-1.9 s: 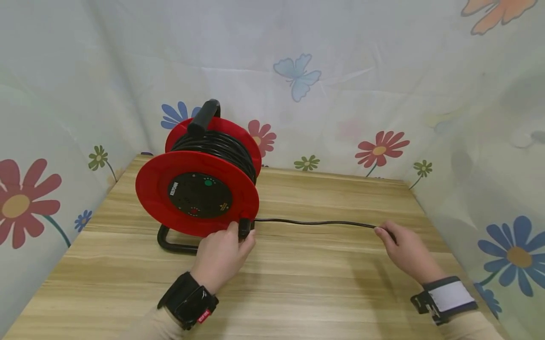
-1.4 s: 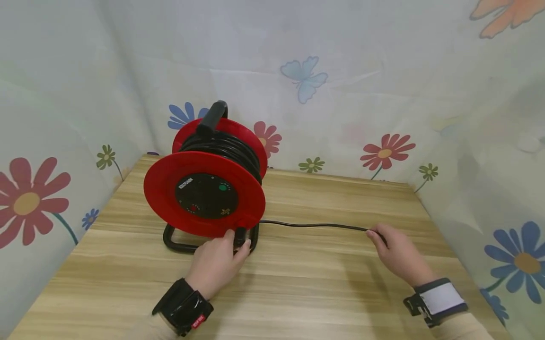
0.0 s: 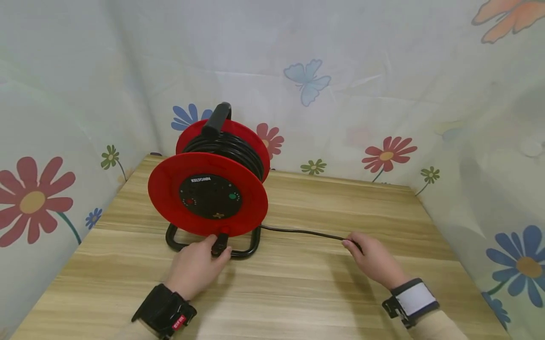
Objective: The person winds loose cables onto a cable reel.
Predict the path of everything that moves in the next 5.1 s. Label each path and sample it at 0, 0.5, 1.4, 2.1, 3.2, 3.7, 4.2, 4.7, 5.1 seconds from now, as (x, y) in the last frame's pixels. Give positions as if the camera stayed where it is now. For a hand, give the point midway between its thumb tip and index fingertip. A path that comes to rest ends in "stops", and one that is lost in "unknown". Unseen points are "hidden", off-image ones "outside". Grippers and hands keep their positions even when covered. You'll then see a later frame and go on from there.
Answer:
black power cable with plug: (312, 233) (307, 235) (295, 235) (285, 237) (277, 238) (274, 238) (267, 240) (258, 236) (258, 234)
left hand: (230, 248) (222, 247) (195, 241) (175, 227) (166, 215) (163, 207) (165, 194) (173, 185) (179, 183)
right hand: (347, 244) (336, 246) (314, 244) (295, 243) (282, 243) (275, 242) (265, 242) (256, 239) (254, 237)

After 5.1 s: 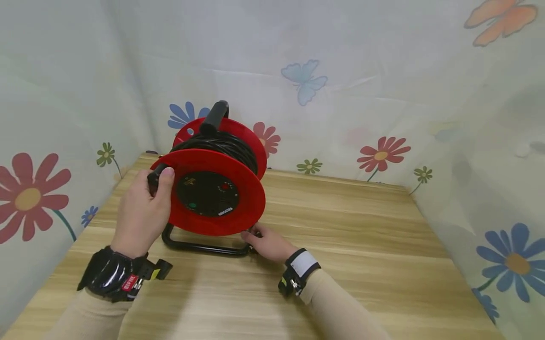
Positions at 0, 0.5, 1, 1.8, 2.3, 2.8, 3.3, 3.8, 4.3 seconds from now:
black power cable with plug: (255, 232) (191, 272) (191, 272) (228, 260) (253, 236) (254, 230) hidden hidden hidden
left hand: (176, 180) (183, 178) (184, 177) (183, 178) (176, 180) (179, 178) (181, 177) (190, 176) (193, 178)
right hand: (250, 235) (253, 239) (223, 256) (233, 262) (254, 232) (249, 225) (255, 222) (255, 226) (255, 228)

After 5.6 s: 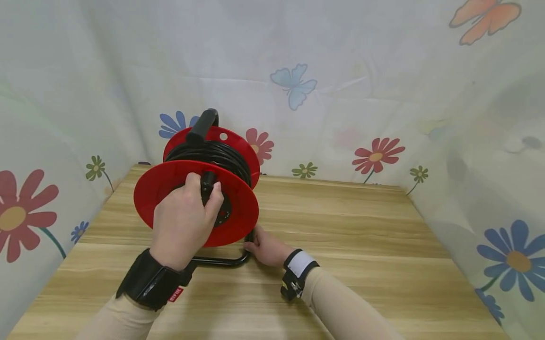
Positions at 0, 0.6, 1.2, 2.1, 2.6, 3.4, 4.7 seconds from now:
left hand: (216, 192) (217, 193) (219, 193) (228, 197) (236, 201) (242, 207) (252, 217)

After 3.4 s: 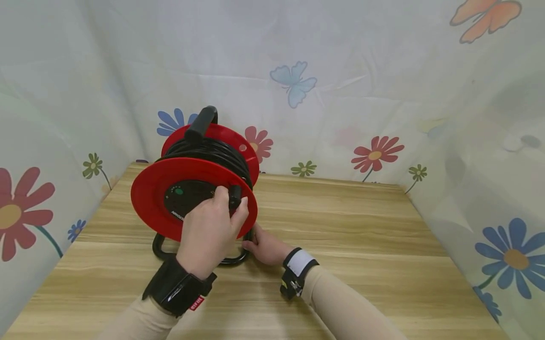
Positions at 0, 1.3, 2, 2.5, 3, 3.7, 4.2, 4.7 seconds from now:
black power cable with plug: hidden hidden hidden hidden hidden (152, 159) (156, 154) (164, 149)
left hand: (242, 205) (252, 216) (254, 223) (254, 227) (252, 234) (245, 244) (236, 249) (227, 253)

